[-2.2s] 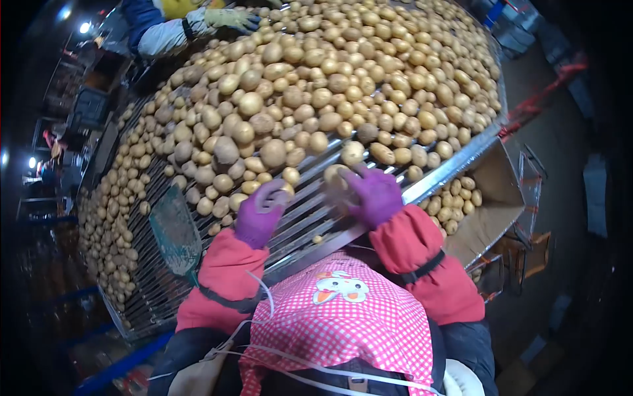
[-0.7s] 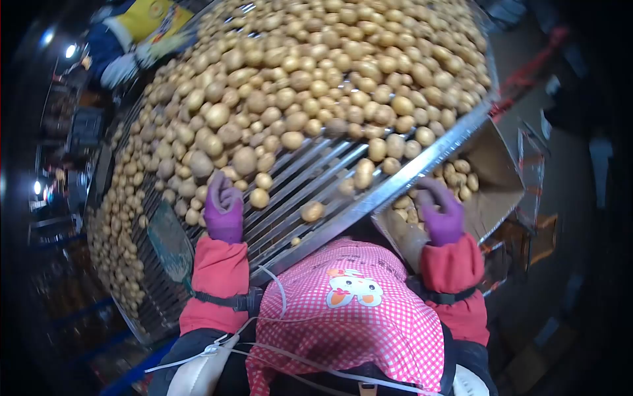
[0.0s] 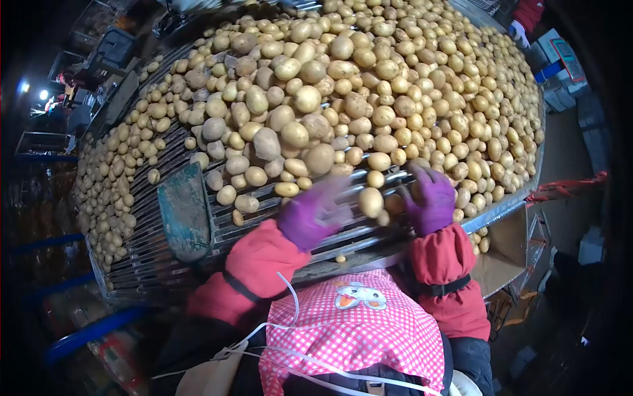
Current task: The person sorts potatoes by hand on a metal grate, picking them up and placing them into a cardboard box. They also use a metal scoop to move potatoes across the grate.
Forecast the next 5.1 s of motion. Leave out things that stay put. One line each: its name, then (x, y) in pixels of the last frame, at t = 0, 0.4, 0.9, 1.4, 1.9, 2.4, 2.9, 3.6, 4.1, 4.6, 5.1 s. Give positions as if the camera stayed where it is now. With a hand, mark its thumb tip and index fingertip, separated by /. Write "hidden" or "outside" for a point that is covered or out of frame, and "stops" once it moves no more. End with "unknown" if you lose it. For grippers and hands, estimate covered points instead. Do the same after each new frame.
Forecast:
smooth yellow potato: hidden hidden (396, 173) (463, 254) (467, 293) (532, 334) hidden hidden hidden hidden hidden
brown oval potato: hidden hidden (442, 248) (484, 314) (490, 341) (510, 341) hidden hidden hidden hidden hidden
pale yellow potato: hidden hidden hidden (386, 208) (386, 208) (386, 208) (386, 208) (413, 197) (476, 270) hidden hidden
round tan potato: hidden hidden hidden hidden hidden hidden hidden hidden (359, 178) (451, 223) (478, 260)
left hand: (345, 217)/(343, 184) (294, 146)/(301, 114) (423, 210)/(434, 159) (502, 313)/(516, 274) (504, 308)/(486, 337) (504, 299)/(483, 311) (447, 257)/(449, 249) (278, 182)/(257, 150) (371, 195)/(364, 160) (455, 243)/(454, 211) (381, 208)/(382, 179)
right hand: (404, 188)/(414, 166) (319, 173)/(313, 153) (466, 233)/(450, 226) (498, 308)/(497, 293) (493, 345)/(501, 314) (518, 345)/(518, 335) (500, 297)/(504, 290) (421, 214)/(420, 176) (494, 267)/(486, 255) (491, 315)/(497, 308) (498, 259)/(476, 242)

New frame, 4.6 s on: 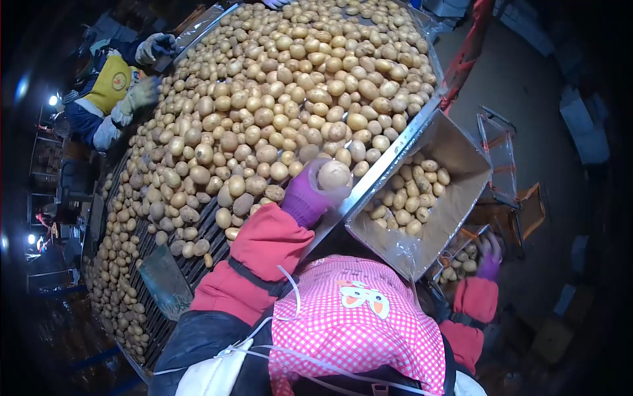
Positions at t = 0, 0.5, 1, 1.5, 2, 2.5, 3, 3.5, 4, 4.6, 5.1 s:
round tan potato: (333, 177) (388, 191) hidden hidden hidden hidden hidden hidden hidden hidden hidden
large oval potato: hidden hidden (176, 217) (227, 192) (185, 227) (192, 224) (363, 211) (457, 253) (442, 252) (465, 282) hidden
pair of tan potatoes: hidden hidden hidden hidden (259, 187) (233, 189) (459, 268) (452, 326) hidden hidden hidden
left hand: (347, 192)/(332, 166) (255, 202)/(250, 181) (192, 235)/(184, 220) (231, 203)/(225, 177) (168, 225)/(188, 210) (177, 230)/(188, 205) (356, 230)/(367, 178) (451, 274)/(462, 229) (443, 270)/(444, 232) (394, 242)/(396, 205) (311, 251)/(312, 221)
right hand: (480, 236)/(483, 226) (410, 177)/(373, 178) (232, 195)/(227, 174) (305, 158)/(296, 134) (258, 189)/(255, 174) (241, 194)/(229, 176) (476, 263)/(464, 244) (460, 325)/(455, 324) (443, 337)/(438, 336) (454, 293)/(472, 270) (465, 301)/(474, 294)

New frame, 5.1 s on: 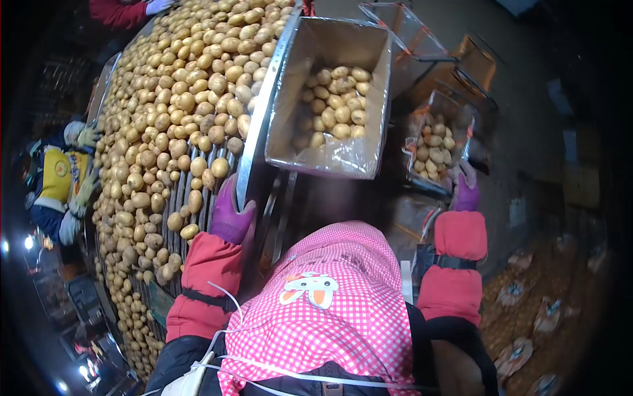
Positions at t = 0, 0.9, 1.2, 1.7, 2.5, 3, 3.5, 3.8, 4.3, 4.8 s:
small tan potato: hidden hidden hidden hidden (351, 213) (454, 235) hidden hidden hidden hidden
pair of yellow potatoes: hidden hidden hidden hidden hidden hidden hidden hidden (136, 116) (117, 134)
left hand: (251, 204)/(234, 175) (233, 219)/(212, 187) (240, 218)/(210, 188) (243, 215)/(214, 187) (250, 203)/(232, 175) (252, 203)/(231, 174) (256, 209)/(235, 178) (149, 210)/(131, 197) (156, 212)/(138, 206) (156, 211)/(139, 206)
right hand: (455, 173)/(461, 162) (373, 178)/(379, 177) (388, 176)/(393, 176) (392, 178)/(396, 181) (368, 199)/(349, 202) (466, 224)/(459, 212) (345, 125)/(343, 110) (215, 127)/(199, 112) (134, 120)/(133, 114) (124, 135)/(120, 138)

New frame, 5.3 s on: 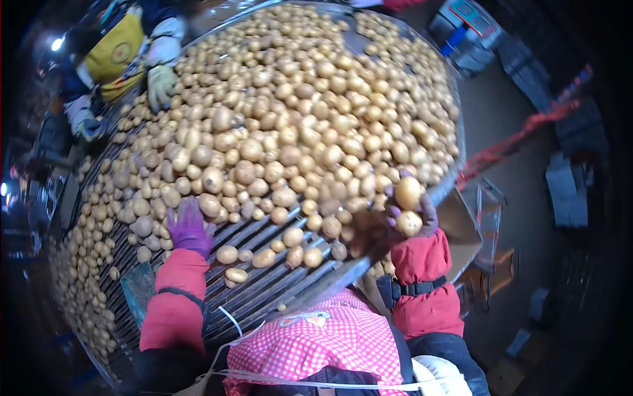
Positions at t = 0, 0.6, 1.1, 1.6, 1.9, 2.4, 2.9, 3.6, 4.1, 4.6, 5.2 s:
round yellow potato: hidden (297, 164) (275, 135) hidden hidden hidden hidden hidden hidden hidden hidden
round yellow potato: hidden hidden hidden hidden (252, 185) (312, 199) (452, 285) hidden hidden hidden hidden
long yellow potato: hidden hidden hidden hidden hidden hidden hidden hidden (217, 133) (217, 133) (238, 131)
left hand: (213, 224)/(197, 198) (211, 226)/(196, 200) (211, 225)/(196, 200) (211, 226)/(198, 198) (256, 258)/(261, 238) (217, 240)/(213, 222) (346, 236)/(348, 212) (221, 251)/(205, 229) (156, 190)/(142, 167) (258, 211)/(258, 184) (237, 139)/(229, 113)
right hand: (427, 190)/(404, 173) (297, 178)/(291, 152) (292, 129)/(276, 116) (433, 236)/(434, 229) (251, 190)/(249, 166) (325, 178)/(294, 184) (469, 283)/(451, 272) (379, 210)/(386, 188) (206, 135)/(214, 128) (294, 199)/(288, 187) (324, 207)/(321, 196)

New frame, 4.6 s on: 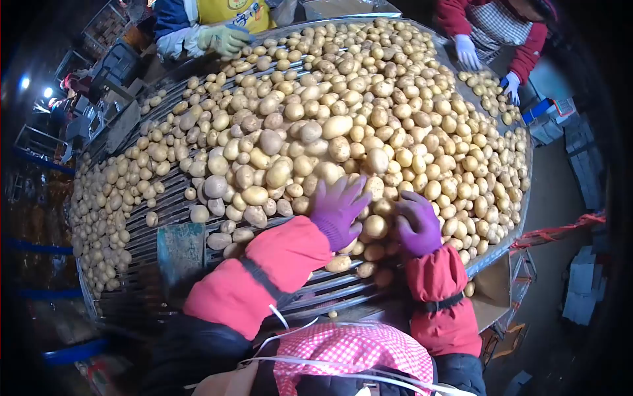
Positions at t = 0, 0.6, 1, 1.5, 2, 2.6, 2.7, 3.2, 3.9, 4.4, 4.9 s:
long yellow potato: (337, 127) (349, 130) (317, 165) (438, 254) (452, 309) (456, 310) hidden hidden hidden hidden hidden
tan oval potato: hidden hidden (387, 163) (476, 321) (460, 358) (451, 382) hidden hidden hidden hidden hidden
oblong yellow potato: hidden hidden hidden hidden hidden hidden hidden hidden hidden (283, 173) (425, 272)
large greyish potato: (216, 186) (216, 186) (216, 186) (216, 186) (216, 186) (216, 186) (216, 186) (216, 186) (216, 186) (216, 186) (236, 195)
left hand: (359, 219)/(370, 193) (360, 141)/(358, 112) (289, 148)/(325, 144) (457, 277)/(464, 239) (476, 326)/(480, 314) (479, 319)/(482, 311) (479, 309)/(483, 301) (222, 237)/(206, 217) (278, 263)/(264, 232) (195, 252)/(179, 233) (243, 194)/(241, 178)
right hand: (401, 220)/(400, 208) (424, 237)/(423, 225) (385, 173)/(393, 157) (474, 319)/(484, 305) (471, 352)/(471, 340) (460, 379)/(463, 377) (466, 372)/(467, 369) (391, 255)/(392, 232) (314, 177)/(316, 150) (289, 205)/(283, 193) (444, 254)/(426, 250)

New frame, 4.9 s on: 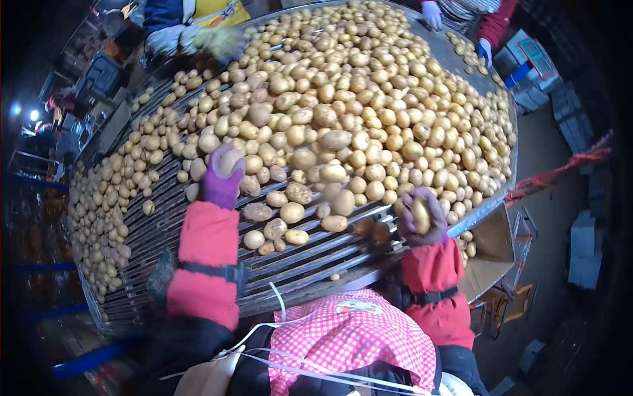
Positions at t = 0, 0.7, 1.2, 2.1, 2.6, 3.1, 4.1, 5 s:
oblong yellow potato: (420, 215) (484, 277) hidden hidden hidden hidden hidden hidden
large greyish potato: (228, 161) (379, 217) (455, 254) hidden hidden hidden hidden hidden
left hand: (235, 157)/(232, 145) (371, 193)/(399, 202) (441, 244)/(445, 239) (308, 182)/(309, 156) (320, 167)/(324, 146) (323, 163)/(321, 145) (310, 168)/(311, 151) (319, 166)/(317, 152)
right hand: (437, 194)/(418, 192) (500, 272)/(490, 262) (468, 264)/(472, 243) (444, 191)/(451, 165) (437, 123)/(429, 101) (440, 94)/(432, 77) (468, 132)/(472, 113) (426, 75)/(428, 72)

